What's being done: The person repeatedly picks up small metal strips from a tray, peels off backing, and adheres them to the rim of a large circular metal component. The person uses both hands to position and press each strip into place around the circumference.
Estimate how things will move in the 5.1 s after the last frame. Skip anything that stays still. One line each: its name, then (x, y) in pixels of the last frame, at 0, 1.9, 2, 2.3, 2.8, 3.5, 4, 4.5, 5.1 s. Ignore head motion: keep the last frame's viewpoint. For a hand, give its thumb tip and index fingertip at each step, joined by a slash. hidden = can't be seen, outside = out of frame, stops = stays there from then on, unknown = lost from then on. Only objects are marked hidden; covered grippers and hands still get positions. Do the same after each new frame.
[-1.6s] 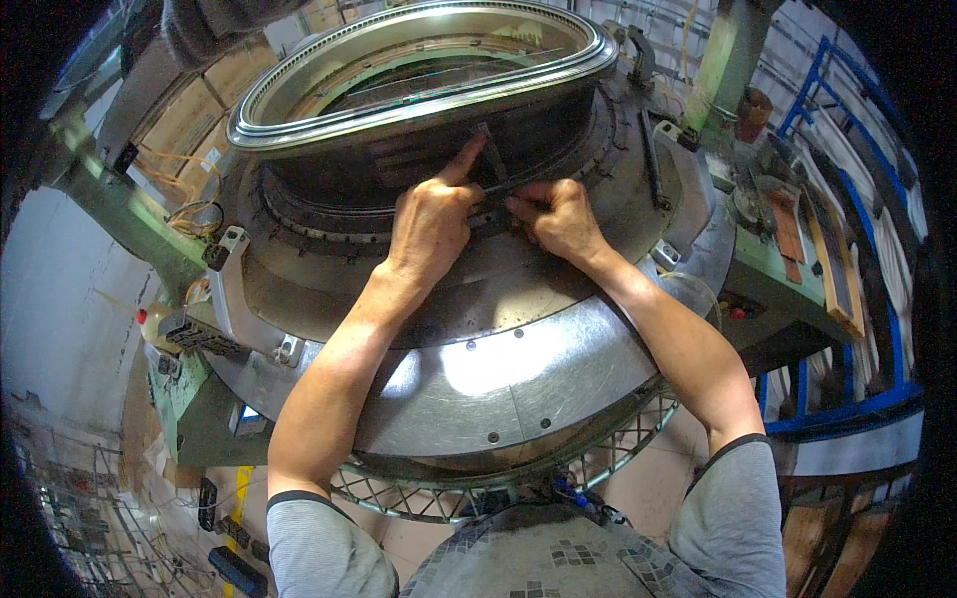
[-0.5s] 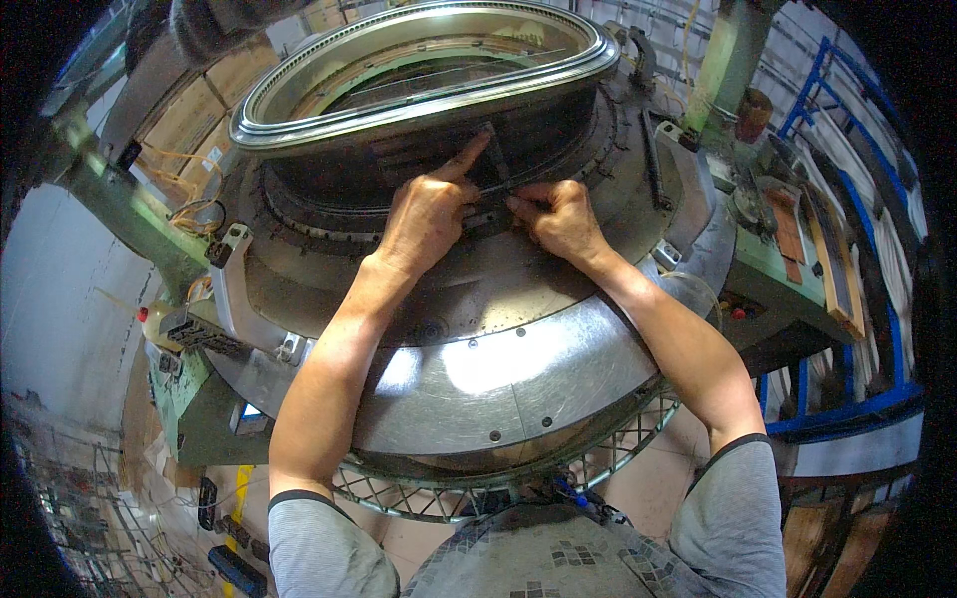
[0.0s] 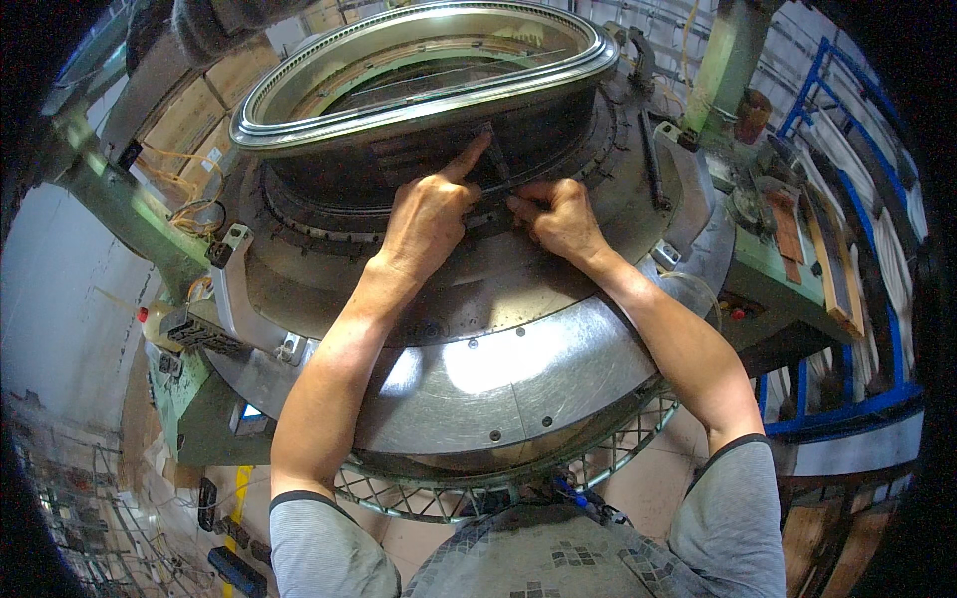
narrow bundle of thin metal strips: (496, 157) (499, 159) (499, 159) (499, 159) (494, 185) (494, 143) (496, 142) hidden hidden
left hand: (455, 203)/(461, 203) (454, 204)/(466, 202) (454, 203)/(466, 201) (457, 200)/(471, 183) (467, 218)/(463, 225) (430, 172)/(429, 181) (424, 179)/(421, 186) (408, 185)/(405, 191) (381, 195)/(427, 139)
right hand: (511, 198)/(513, 203) (513, 200)/(515, 200) (513, 200)/(516, 199) (515, 201)/(516, 198) (525, 232)/(526, 231) (478, 166)/(491, 165) (475, 168)/(514, 146) (489, 150)/(476, 148) (500, 134)/(496, 135)

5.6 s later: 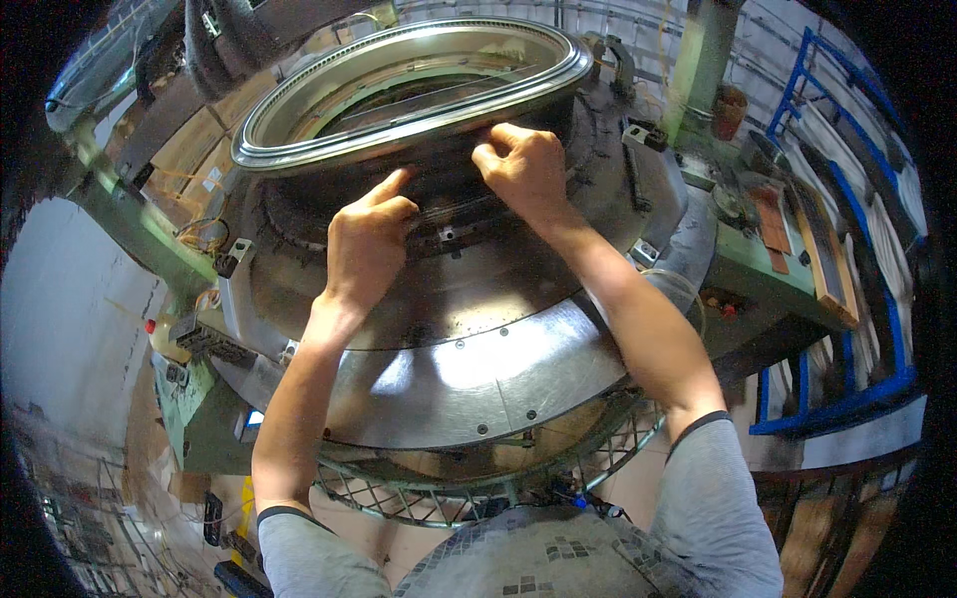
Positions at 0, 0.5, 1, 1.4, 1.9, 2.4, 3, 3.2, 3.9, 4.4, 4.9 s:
narrow bundle of thin metal strips: hidden (463, 190) (490, 172) stops
left hand: (400, 217)/(410, 207) (473, 188)/(471, 186) (489, 237)/(496, 200) (483, 233)/(488, 193) (488, 237)/(491, 195) stops
right hand: (488, 150)/(496, 151) (489, 233)/(494, 239) (513, 213)/(516, 218) (511, 211)/(512, 213) stops

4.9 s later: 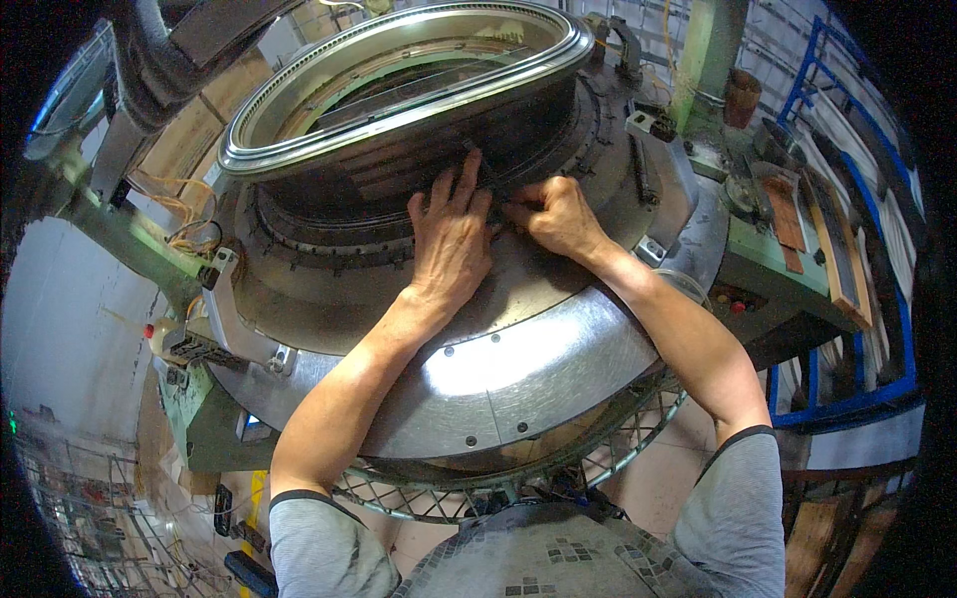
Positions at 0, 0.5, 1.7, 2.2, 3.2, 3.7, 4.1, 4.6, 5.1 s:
narrow bundle of thin metal strips: (483, 164) (488, 173) (456, 153) hidden hidden hidden hidden hidden hidden
left hand: (485, 229)/(484, 197) (473, 232)/(471, 220) (451, 200)/(433, 199) (462, 201)/(438, 200) (462, 211)/(436, 213) (461, 216)/(451, 201) (450, 223)/(454, 193) (312, 266)/(307, 234) (689, 433)/(692, 417)
right hand: (510, 206)/(511, 203) (516, 217)/(518, 215) (467, 150)/(485, 149) (473, 131)/(463, 138) (474, 139)/(468, 137) (463, 166)/(461, 173) (528, 263)/(507, 256) (716, 412)/(712, 416) (733, 381)/(727, 376)

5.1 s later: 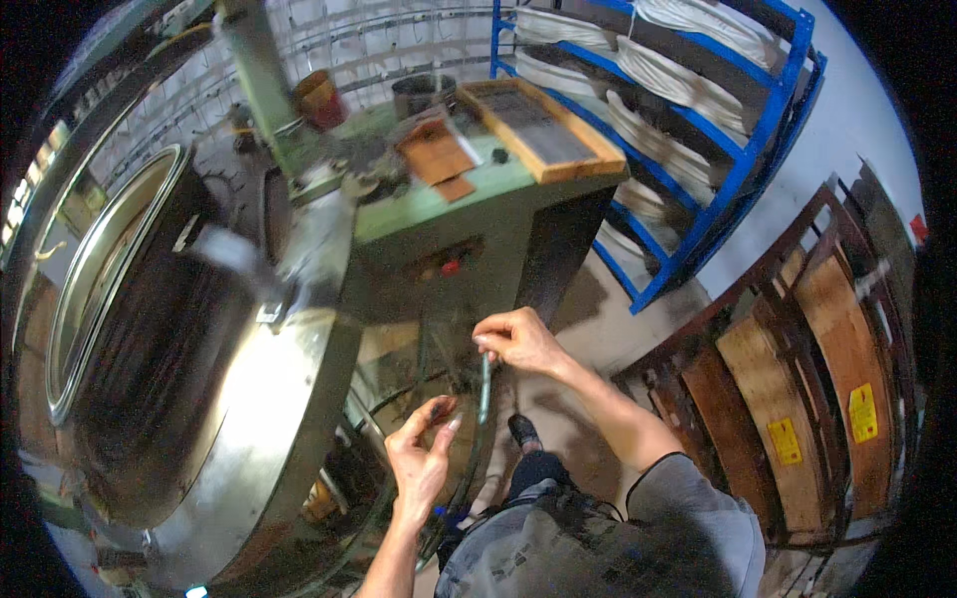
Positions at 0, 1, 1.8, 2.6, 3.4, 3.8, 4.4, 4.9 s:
wide bundle of thin metal strips: hidden hidden hidden (531, 116) (460, 241) (453, 491) (418, 586) (431, 573)
left hand: (454, 420)/(446, 404) (457, 264)/(453, 263) (506, 226)/(492, 226) (537, 110)/(515, 111) (485, 244)/(455, 238) (465, 487)/(444, 485) (429, 585)/(411, 582) (444, 573)/(423, 568)
right hand: (480, 338)/(475, 337) (573, 166)/(566, 159) (576, 159)/(568, 152) (556, 125)/(552, 113) (520, 281)/(513, 276) (457, 275)/(448, 258) (458, 237)/(464, 243) (445, 238)/(463, 247)

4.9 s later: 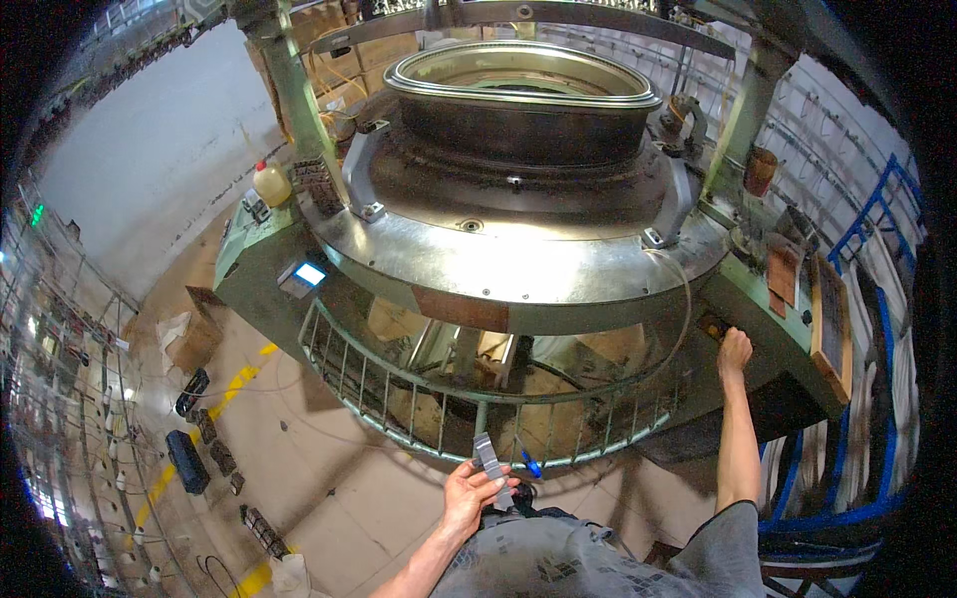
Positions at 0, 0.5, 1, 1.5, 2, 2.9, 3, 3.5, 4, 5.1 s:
wide bundle of thin metal strips: (492, 469) (511, 466) (503, 461) (502, 459) (453, 453) (341, 415) (325, 404) (307, 394) (355, 386) (406, 253)
blue-handled tool: (529, 462) (529, 462) (529, 462) (529, 462) (529, 462) (408, 484) (387, 474) (375, 468) (529, 440) (519, 453)
left hand: (500, 479)/(492, 461) (517, 476)/(507, 458) (508, 470)/(499, 451) (510, 469)/(499, 452) (459, 460)/(447, 445) (344, 422)/(335, 401) (333, 414)/(323, 394) (314, 397)/(306, 384) (366, 395)/(357, 379) (380, 287)/(392, 259)
right hand: (728, 326)/(730, 344) (728, 338)/(726, 346) (729, 333)/(729, 351) (730, 338)/(730, 352) (688, 368)/(695, 360) (398, 491)/(410, 492) (365, 486)/(382, 493) (363, 477)/(380, 481) (508, 445)/(520, 440) (389, 294)/(393, 295)

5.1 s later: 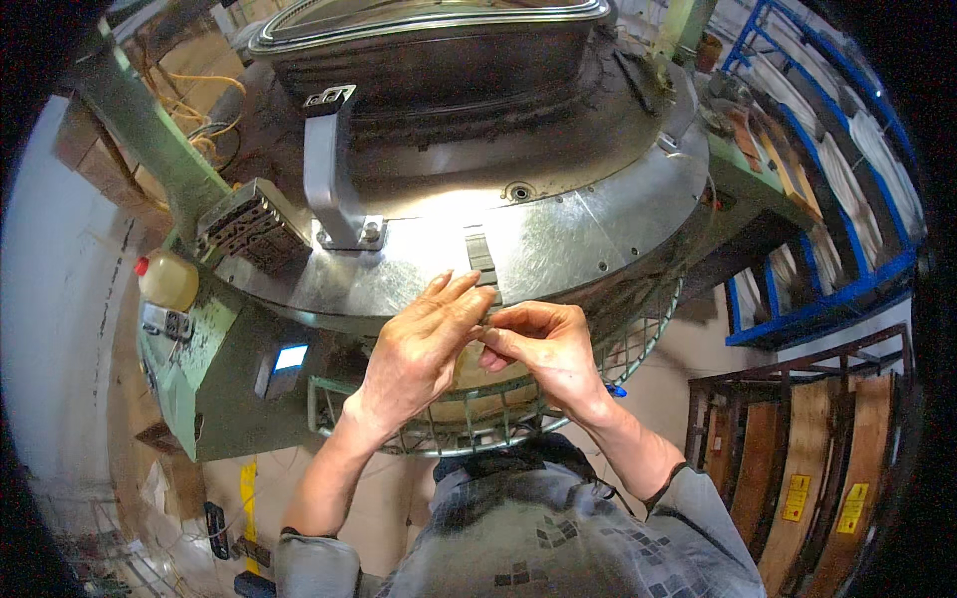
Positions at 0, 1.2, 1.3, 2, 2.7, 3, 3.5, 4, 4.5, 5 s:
narrow bundle of thin metal strips: hidden (493, 408) (490, 409) (505, 415) (532, 423) (542, 432) (554, 435) (541, 413) (532, 381) (464, 102)
left hand: (467, 331)/(481, 289) (492, 413)/(485, 386) (488, 392)/(483, 362) (500, 426)/(499, 389) (529, 434)/(521, 406) (542, 441)/(534, 412) (551, 444)/(547, 416) (542, 420)/(527, 392) (534, 388)/(521, 355) (483, 109)/(470, 104)
right hand: (490, 333)/(483, 329) (495, 381)/(495, 375) (476, 356)/(469, 356) (509, 383)/(513, 383) (539, 394)/(533, 394) (545, 404)/(538, 399) (557, 404)/(547, 404) (564, 385)/(547, 384) (528, 403)/(529, 352) (476, 133)/(479, 126)

